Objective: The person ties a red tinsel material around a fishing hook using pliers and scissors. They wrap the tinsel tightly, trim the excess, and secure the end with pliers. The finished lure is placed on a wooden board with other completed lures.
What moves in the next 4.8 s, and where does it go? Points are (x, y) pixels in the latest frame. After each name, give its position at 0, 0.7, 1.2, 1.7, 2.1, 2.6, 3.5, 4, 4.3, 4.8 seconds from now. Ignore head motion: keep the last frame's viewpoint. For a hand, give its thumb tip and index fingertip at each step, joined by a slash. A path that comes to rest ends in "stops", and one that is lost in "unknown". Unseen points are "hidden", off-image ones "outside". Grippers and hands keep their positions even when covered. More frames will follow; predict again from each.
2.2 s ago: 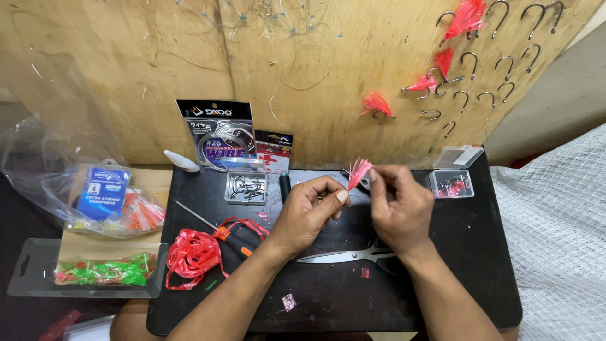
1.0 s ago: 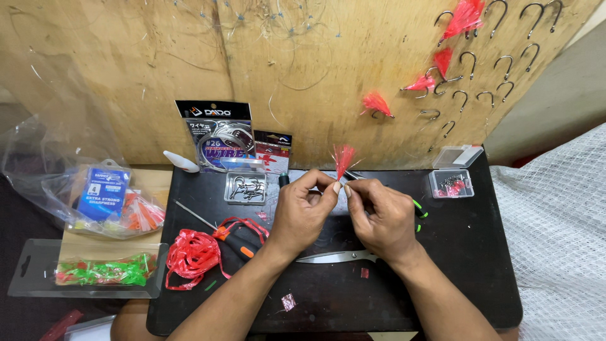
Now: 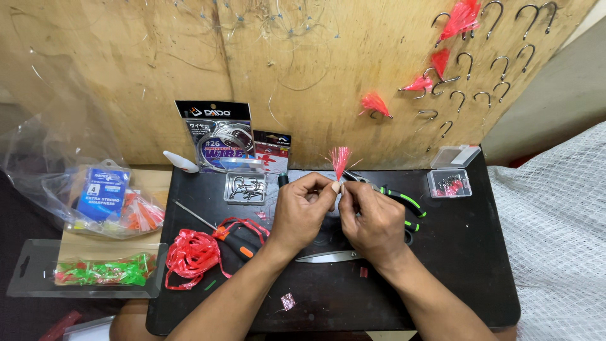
red tinsel fishing lure: (340, 164) (355, 173) (345, 165) (347, 168) (346, 168) (346, 167) (358, 175) (333, 158) (336, 159) (343, 163)
left hand: (336, 185)/(338, 193) (343, 196)/(345, 200) (337, 188)/(337, 191) (339, 189)/(338, 195) (339, 187)/(337, 196) (337, 188)/(335, 197) (349, 194)/(345, 204) (328, 182)/(329, 185) (334, 181)/(333, 184) (339, 185)/(337, 187)
right hand: (347, 188)/(342, 187) (397, 159)/(393, 159) (348, 187)/(345, 187) (349, 188)/(345, 188) (348, 188)/(345, 189) (349, 187)/(345, 189) (390, 160)/(388, 159) (355, 181)/(351, 175) (349, 183)/(346, 184) (349, 185)/(346, 184)

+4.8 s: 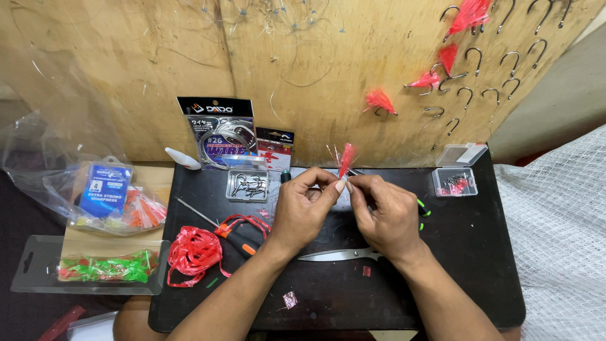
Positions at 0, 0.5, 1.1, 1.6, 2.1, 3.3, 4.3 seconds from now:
red tinsel fishing lure: (346, 161) (359, 175) (345, 163) stops
left hand: (342, 183)/(340, 186) (351, 196)/(349, 197) (343, 185)/(339, 187) stops
right hand: (352, 184)/(349, 183) (385, 164)/(382, 162) (353, 187)/(348, 187) (352, 188)/(349, 189) (352, 188)/(349, 187) (384, 166)/(383, 164) (352, 185)/(346, 181)

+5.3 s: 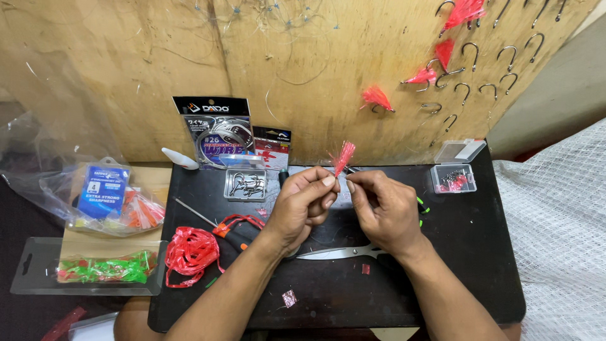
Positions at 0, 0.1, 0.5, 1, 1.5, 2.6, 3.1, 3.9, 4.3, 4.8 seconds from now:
red tinsel fishing lure: (343, 159) (343, 159) (344, 162) (354, 171) (345, 157) (347, 159) (348, 160) (345, 158) (351, 162) (354, 164)
left hand: (332, 178)/(339, 184) (332, 178)/(339, 184) (335, 181)/(340, 188) (344, 189)/(346, 196) (334, 178)/(340, 185) (334, 176)/(341, 182) (336, 176)/(341, 183) (336, 177)/(338, 183) (340, 181)/(343, 187) (340, 181)/(345, 189)
right hand: (351, 181)/(347, 179) (350, 183)/(344, 180) (349, 184)/(343, 183) (371, 167)/(369, 162) (366, 169)/(362, 168) (349, 181)/(347, 178) (351, 181)/(347, 180) (349, 180)/(346, 178) (350, 179)/(346, 180) (358, 174)/(357, 173)

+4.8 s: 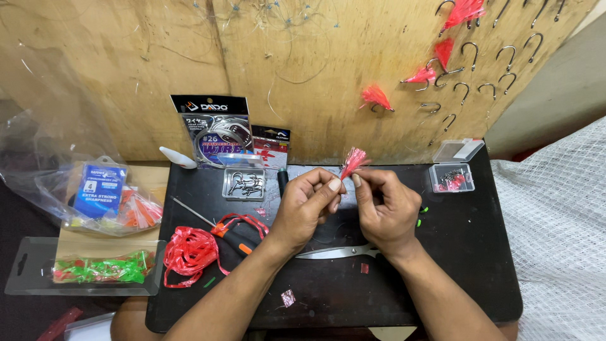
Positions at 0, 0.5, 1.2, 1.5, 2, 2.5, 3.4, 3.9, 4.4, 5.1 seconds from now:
left hand: (339, 181)/(344, 188) (337, 179)/(341, 184) (339, 177)/(339, 178) (338, 177)/(340, 176) (339, 178)/(341, 176) (339, 178)/(341, 176) (340, 179)/(343, 184) (342, 181)/(346, 189) (345, 184)/(350, 192) (333, 175)/(342, 185)
right hand: (357, 173)/(356, 173) (378, 167)/(378, 167) (350, 182)/(349, 183) (351, 182)/(349, 183) (351, 181)/(349, 183) (351, 181)/(350, 184) (351, 182)/(349, 180) (361, 175)/(360, 174) (388, 158)/(387, 155) (349, 184)/(347, 184)

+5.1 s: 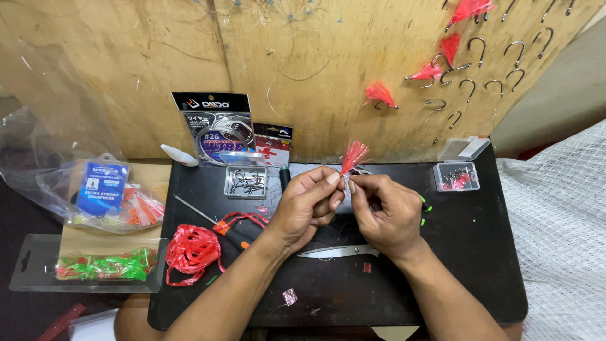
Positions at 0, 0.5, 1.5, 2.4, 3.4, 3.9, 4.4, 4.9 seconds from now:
right hand: (352, 183)/(350, 182) (354, 181)/(351, 182) (359, 177)/(359, 176) (355, 178)/(351, 176) (356, 177)/(354, 178) (398, 157)/(396, 154) (353, 180)/(350, 180) (354, 181)/(353, 181)

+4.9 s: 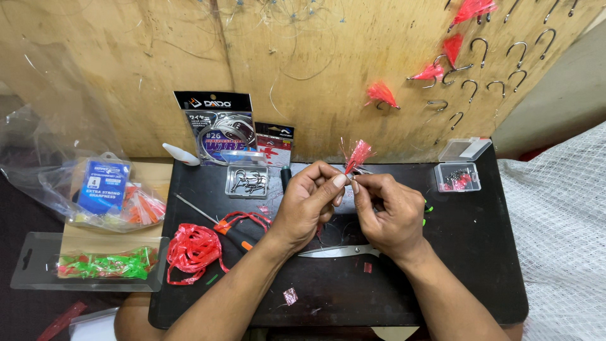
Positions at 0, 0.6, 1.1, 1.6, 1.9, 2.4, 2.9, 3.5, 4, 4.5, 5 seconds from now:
red tinsel fishing lure: (356, 157) (354, 159) (358, 161) (366, 170) (361, 162) (346, 153) (350, 154) (360, 164) (345, 153) stops
left hand: (343, 176)/(343, 178) (346, 181)/(345, 183) (347, 183)/(348, 186) (353, 189)/(354, 195) (350, 185)/(350, 188) (341, 175)/(340, 174) (343, 176)/(340, 175) (351, 187)/(349, 183) (341, 174)/(342, 177) stops
right hand: (355, 181)/(354, 182) (356, 181)/(351, 181) (355, 179)/(353, 179) (378, 165)/(379, 164) (407, 152)/(402, 149) (380, 169)/(380, 167) (354, 180)/(351, 177) (383, 162)/(382, 163) (359, 179)/(355, 180) stops

